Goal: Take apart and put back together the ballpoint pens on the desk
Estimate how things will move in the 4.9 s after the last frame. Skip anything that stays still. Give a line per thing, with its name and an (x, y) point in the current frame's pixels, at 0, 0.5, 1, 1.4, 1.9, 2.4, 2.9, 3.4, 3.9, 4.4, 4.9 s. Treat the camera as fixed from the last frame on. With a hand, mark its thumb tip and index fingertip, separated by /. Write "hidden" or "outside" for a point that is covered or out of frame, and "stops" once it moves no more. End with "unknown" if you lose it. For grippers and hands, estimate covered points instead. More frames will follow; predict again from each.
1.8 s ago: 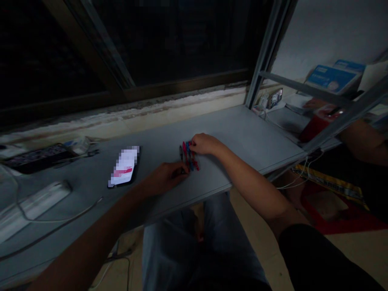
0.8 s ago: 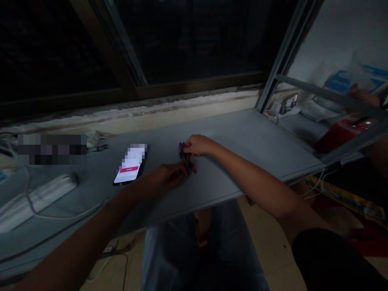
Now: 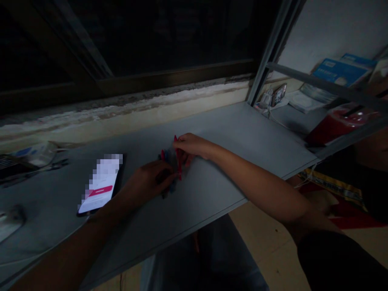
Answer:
red ballpoint pen: (178, 158) (166, 155) (159, 164) (163, 162) (166, 157) (165, 153) (167, 150) (162, 162) (160, 160) stops
left hand: (175, 177)/(172, 177) (166, 174)/(163, 162) (160, 169)/(165, 181) (160, 169)/(159, 184) (159, 168)/(159, 181) (165, 170)/(169, 174) (166, 171)/(169, 178) (165, 170)/(167, 178) (165, 169)/(167, 176) (164, 168)/(169, 171) (162, 170)/(165, 162)
right hand: (167, 149)/(175, 154) (162, 142)/(174, 157) (159, 150)/(179, 157) (166, 152)/(176, 157) (174, 154)/(171, 145) (174, 145)/(174, 134) (174, 124)/(177, 116) (164, 143)/(182, 146) (165, 146)/(179, 146) (169, 142)/(184, 148) (165, 139)/(186, 148)

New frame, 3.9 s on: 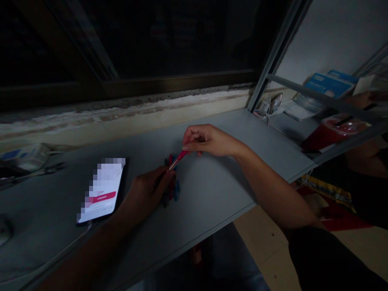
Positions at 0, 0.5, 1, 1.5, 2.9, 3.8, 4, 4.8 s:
red ballpoint pen: (173, 165) (172, 164) (174, 164) (183, 171) (184, 173) (200, 172) (199, 168) (204, 175)
blue ballpoint pen: (176, 184) (176, 184) (176, 184) (176, 184) (176, 184) (176, 184) (176, 184) (182, 161)
left hand: (174, 173)/(175, 181) (174, 172)/(176, 175) (172, 175)/(172, 166) (186, 198)/(188, 195) (190, 203)/(189, 197) (185, 186)/(176, 185) (184, 184)/(172, 189) (175, 178)/(172, 178)
right hand: (178, 150)/(189, 151) (181, 147)/(194, 153) (177, 143)/(195, 153) (172, 146)/(187, 156) (175, 154)/(186, 161) (191, 151)/(199, 154) (192, 152)/(198, 151) (174, 157)/(192, 163)

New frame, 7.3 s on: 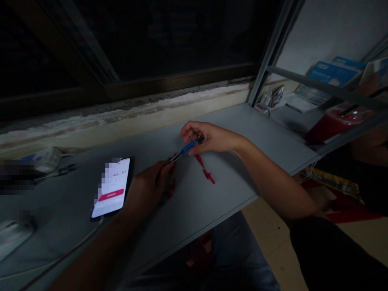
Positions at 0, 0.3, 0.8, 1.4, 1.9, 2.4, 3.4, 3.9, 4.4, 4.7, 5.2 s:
blue ballpoint pen: (179, 155) (176, 154) (180, 147) (173, 155) (176, 157) (189, 169) (188, 173) (188, 171) (188, 171) (186, 170) (195, 167)
red ballpoint pen: (172, 184) (172, 184) (172, 184) (172, 184) (172, 184) (172, 184) (172, 184) (172, 184) (172, 184) (172, 184) (174, 162)
left hand: (168, 167)/(173, 166) (168, 166)/(172, 167) (170, 168)/(173, 169) (169, 166)/(172, 164) (169, 167)/(173, 168) (193, 196)/(194, 187) (201, 203)/(194, 197) (200, 200)/(193, 196) (200, 199)/(194, 195) (198, 197)/(192, 194) (187, 179)/(178, 174)
right hand: (187, 154)/(183, 142) (188, 147)/(189, 142) (188, 126)/(190, 119) (178, 142)/(190, 146) (181, 142)/(197, 149) (177, 147)/(192, 152) (180, 169)/(199, 173) (180, 169)/(199, 173) (180, 169)/(197, 173) (179, 167)/(193, 173) (188, 163)/(199, 164)

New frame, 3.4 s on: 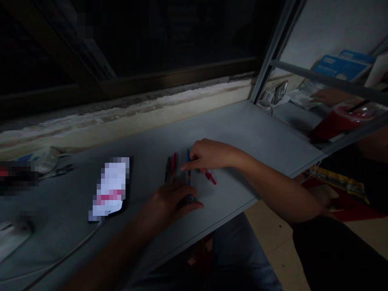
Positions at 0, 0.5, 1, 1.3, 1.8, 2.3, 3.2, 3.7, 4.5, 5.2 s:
blue ballpoint pen: (189, 175) (189, 172) (188, 173) (186, 172) (196, 168) (197, 173) stops
red ballpoint pen: (173, 167) (173, 167) (173, 167) (173, 167) (174, 162) (176, 169) (178, 164) (176, 168) (173, 160) (177, 151)
left hand: (202, 206)/(195, 198) (202, 202)/(194, 198) (202, 201)/(195, 196) (200, 199)/(193, 195) (187, 180)/(178, 175) (175, 177)/(168, 182) (172, 172)/(178, 181) (172, 171)/(177, 176) (168, 168)/(173, 170) (173, 169)/(177, 170)
right hand: (180, 170)/(200, 173) (180, 169)/(200, 173) (180, 169)/(198, 174) (179, 167)/(194, 173) (189, 163)/(200, 164) (179, 165)/(195, 165) (178, 162)/(186, 156) (182, 162)/(185, 156) (182, 150)/(184, 142) (185, 126)/(186, 116)

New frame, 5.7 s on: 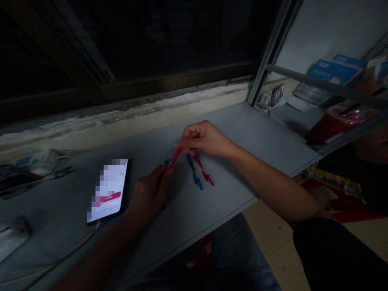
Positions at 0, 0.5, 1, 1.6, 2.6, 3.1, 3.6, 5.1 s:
red ballpoint pen: (171, 164) (170, 165) (172, 166) (172, 167) (185, 187) (188, 191) (189, 192) (190, 171)
black ballpoint pen: (166, 186) (166, 186) (166, 186) (166, 186) (166, 186) (166, 186) (166, 186) (165, 174)
left hand: (172, 171)/(175, 171) (172, 171)/(175, 172) (173, 172)/(177, 173) (172, 174)/(176, 170) (201, 224)/(192, 217) (205, 229)/(206, 214) (205, 223)/(199, 213) (175, 176)/(164, 166)
right hand: (173, 148)/(182, 148) (177, 148)/(188, 149) (180, 153)/(197, 155) (171, 147)/(190, 156) (172, 168)/(188, 166) (172, 173)/(187, 170) (173, 171)/(189, 170) (183, 156)/(190, 156)

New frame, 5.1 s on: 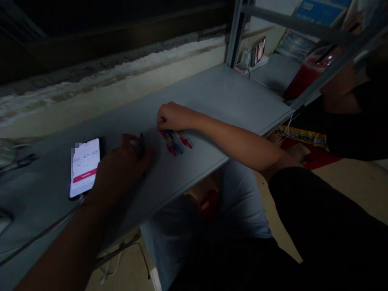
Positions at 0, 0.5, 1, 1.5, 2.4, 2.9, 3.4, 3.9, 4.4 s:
black ballpoint pen: (141, 148) (144, 140) (140, 133) (140, 131) (135, 125) (133, 134) (136, 121) (136, 127) (140, 127)
left hand: (151, 148)/(138, 140) (147, 143)/(138, 132) (146, 144)/(149, 140) (142, 138)/(153, 143) (143, 137)/(154, 149) (146, 141)/(152, 160) (145, 141)/(154, 151) (146, 137)/(156, 144) (145, 138)/(154, 145)
right hand: (157, 129)/(166, 128) (132, 121)/(160, 129) (136, 113)/(159, 122) (145, 121)/(155, 120) (147, 116)/(143, 107) (153, 112)/(153, 102) (143, 89)/(145, 82) (140, 114)/(160, 116) (144, 114)/(160, 116)

